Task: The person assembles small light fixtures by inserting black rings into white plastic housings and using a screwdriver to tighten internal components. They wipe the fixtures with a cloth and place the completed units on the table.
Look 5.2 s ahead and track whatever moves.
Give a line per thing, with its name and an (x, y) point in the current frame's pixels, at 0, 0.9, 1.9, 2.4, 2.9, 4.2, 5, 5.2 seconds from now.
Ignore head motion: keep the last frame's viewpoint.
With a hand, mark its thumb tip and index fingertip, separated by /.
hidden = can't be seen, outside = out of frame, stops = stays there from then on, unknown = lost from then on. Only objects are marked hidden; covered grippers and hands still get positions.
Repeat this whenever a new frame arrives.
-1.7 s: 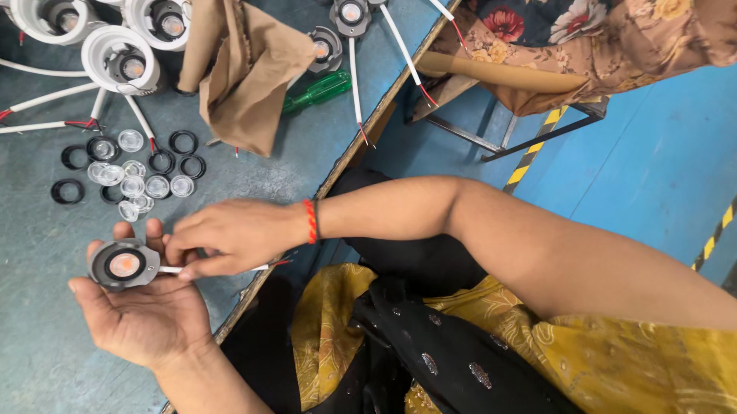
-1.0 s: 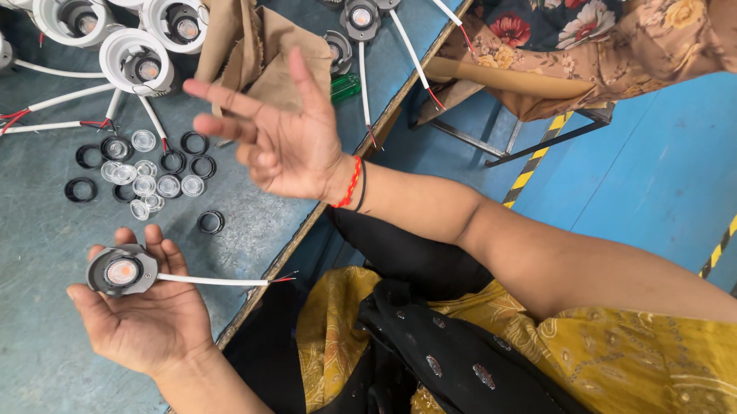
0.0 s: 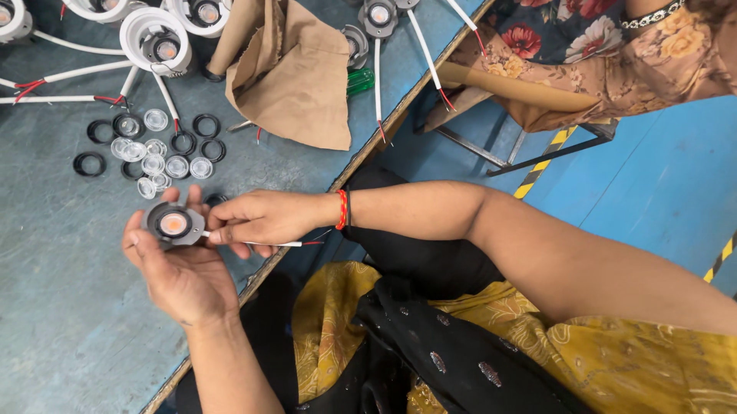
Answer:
grey LED module with white cable: (174, 224) (163, 228) (171, 245) (191, 272) (196, 287) (206, 265) (192, 267) (192, 265)
grey LED module with red and black wires: hidden hidden (93, 189) (93, 189) (93, 189) (71, 277) hidden hidden
left hand: (133, 240)/(138, 215) (153, 227)/(129, 218) (137, 237)/(141, 218) (80, 248)/(93, 226) (41, 270)/(3, 257) (121, 283)/(69, 260) outside outside
right hand: (216, 240)/(219, 247) (208, 228)/(212, 242) (216, 236)/(224, 247) (238, 243)/(243, 253) (249, 241)/(254, 250) (262, 205)/(267, 215) (254, 206)/(261, 218) (248, 204)/(255, 213)

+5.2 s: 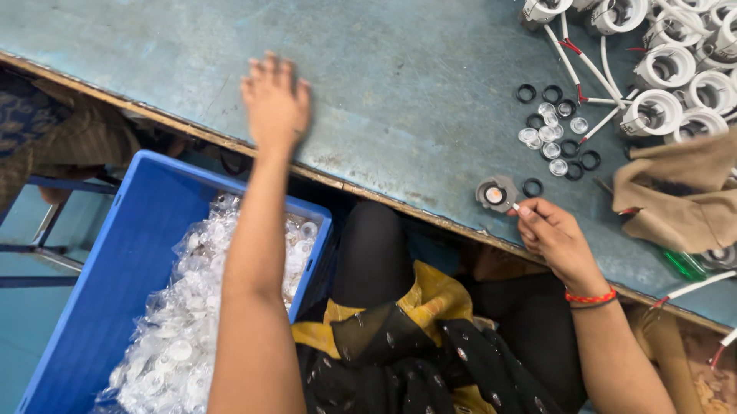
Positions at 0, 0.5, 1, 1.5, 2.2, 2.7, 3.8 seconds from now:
grey LED module with white cable: (495, 194) (544, 200) (729, 277) outside outside hidden hidden
left hand: (302, 80)/(284, 57) (397, 160)/(382, 126) (373, 150)/(362, 122) (369, 152)/(352, 119) (383, 143)/(369, 113) (396, 134)/(383, 101) (396, 131)/(381, 101)
right hand: (526, 210)/(514, 217) (555, 223)/(542, 226) (693, 316)/(673, 306) outside (732, 316)/(724, 310) (552, 246)/(549, 241) (557, 240)/(553, 236)

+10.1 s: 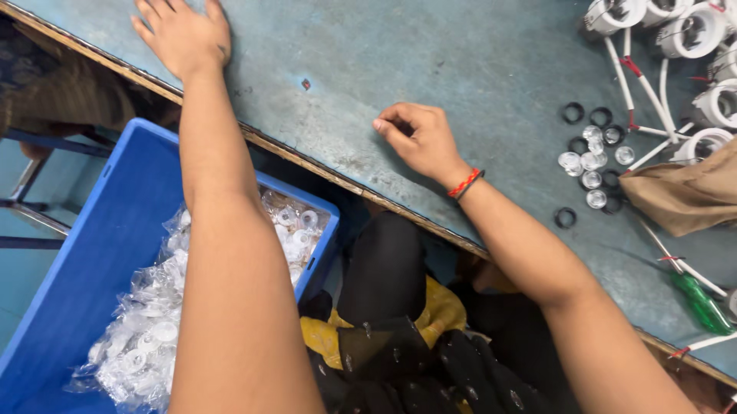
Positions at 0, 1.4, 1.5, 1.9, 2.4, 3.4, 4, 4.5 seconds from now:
bunch of black plastic rings: (610, 135) (610, 135) (610, 135) (610, 135) (610, 135) (610, 135) (599, 134) (577, 160)
bunch of clear plastic lenses: (592, 161) (592, 161) (592, 161) (592, 161) (592, 161) (592, 161) (614, 154) (621, 166)
right hand: (378, 121)/(382, 120) (375, 138)/(379, 135) (377, 138)/(382, 135) (419, 147)/(421, 141) (600, 177)/(602, 172) (625, 157)/(633, 129) (612, 161)/(631, 139) (533, 222)/(596, 142)

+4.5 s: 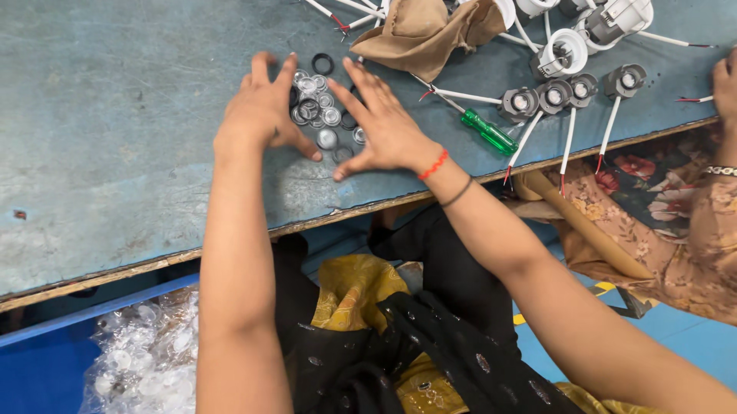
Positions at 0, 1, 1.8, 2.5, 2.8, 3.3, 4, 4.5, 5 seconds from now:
bunch of black plastic rings: (322, 106) (264, 67) (244, 50) (322, 69) (302, 74) (305, 76) (240, 54) (210, 58) (237, 64)
clear plastic lens: hidden hidden hidden hidden hidden hidden (287, 77) (247, 58) (241, 61)
left hand: (309, 164)/(287, 52) (277, 79)/(271, 67) (253, 48)/(243, 56) (322, 48)/(320, 40) (311, 45)/(311, 35) (312, 50)/(313, 39) (293, 86)/(275, 67) (248, 53)/(244, 51) (287, 96)/(272, 83)
right hand: (337, 178)/(330, 79) (355, 60)/(349, 40) (344, 74)/(348, 69) (345, 52)/(341, 50) (356, 38)/(351, 30) (349, 46)/(340, 39) (355, 52)/(357, 45) (334, 110)/(331, 102) (340, 90)/(340, 78)

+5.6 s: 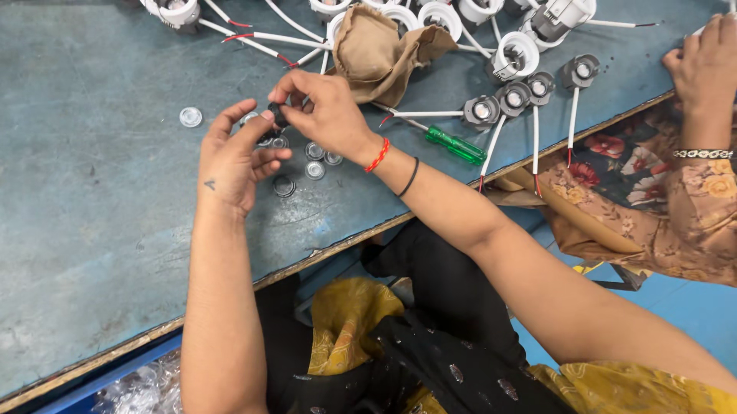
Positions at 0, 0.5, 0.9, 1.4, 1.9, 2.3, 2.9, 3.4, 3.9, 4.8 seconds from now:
black plastic ring: (283, 185) (283, 185) (283, 185) (283, 185) (283, 185) (274, 189) (262, 194) (266, 160) (246, 138) hidden
bunch of black plastic rings: (272, 117) (248, 120) (257, 125) (296, 139) (292, 141) (295, 142) (185, 115) (242, 132) (251, 126) (264, 144)
left hand: (266, 118)/(253, 103) (248, 112)/(240, 95) (155, 98)/(247, 79) (174, 103)/(292, 91) (167, 119)/(285, 94) (179, 119)/(291, 97) (72, 134)/(177, 85) (129, 117)/(237, 89) (144, 109)/(252, 87) (195, 110)/(270, 119)
right hand: (281, 107)/(276, 95) (297, 107)/(273, 96) (323, 107)/(310, 86) (309, 159)/(293, 120) (309, 157)/(295, 121) (307, 159)/(292, 122) (292, 194)/(292, 183) (298, 162)/(299, 154) (301, 126)/(302, 92) (290, 143)/(283, 122)

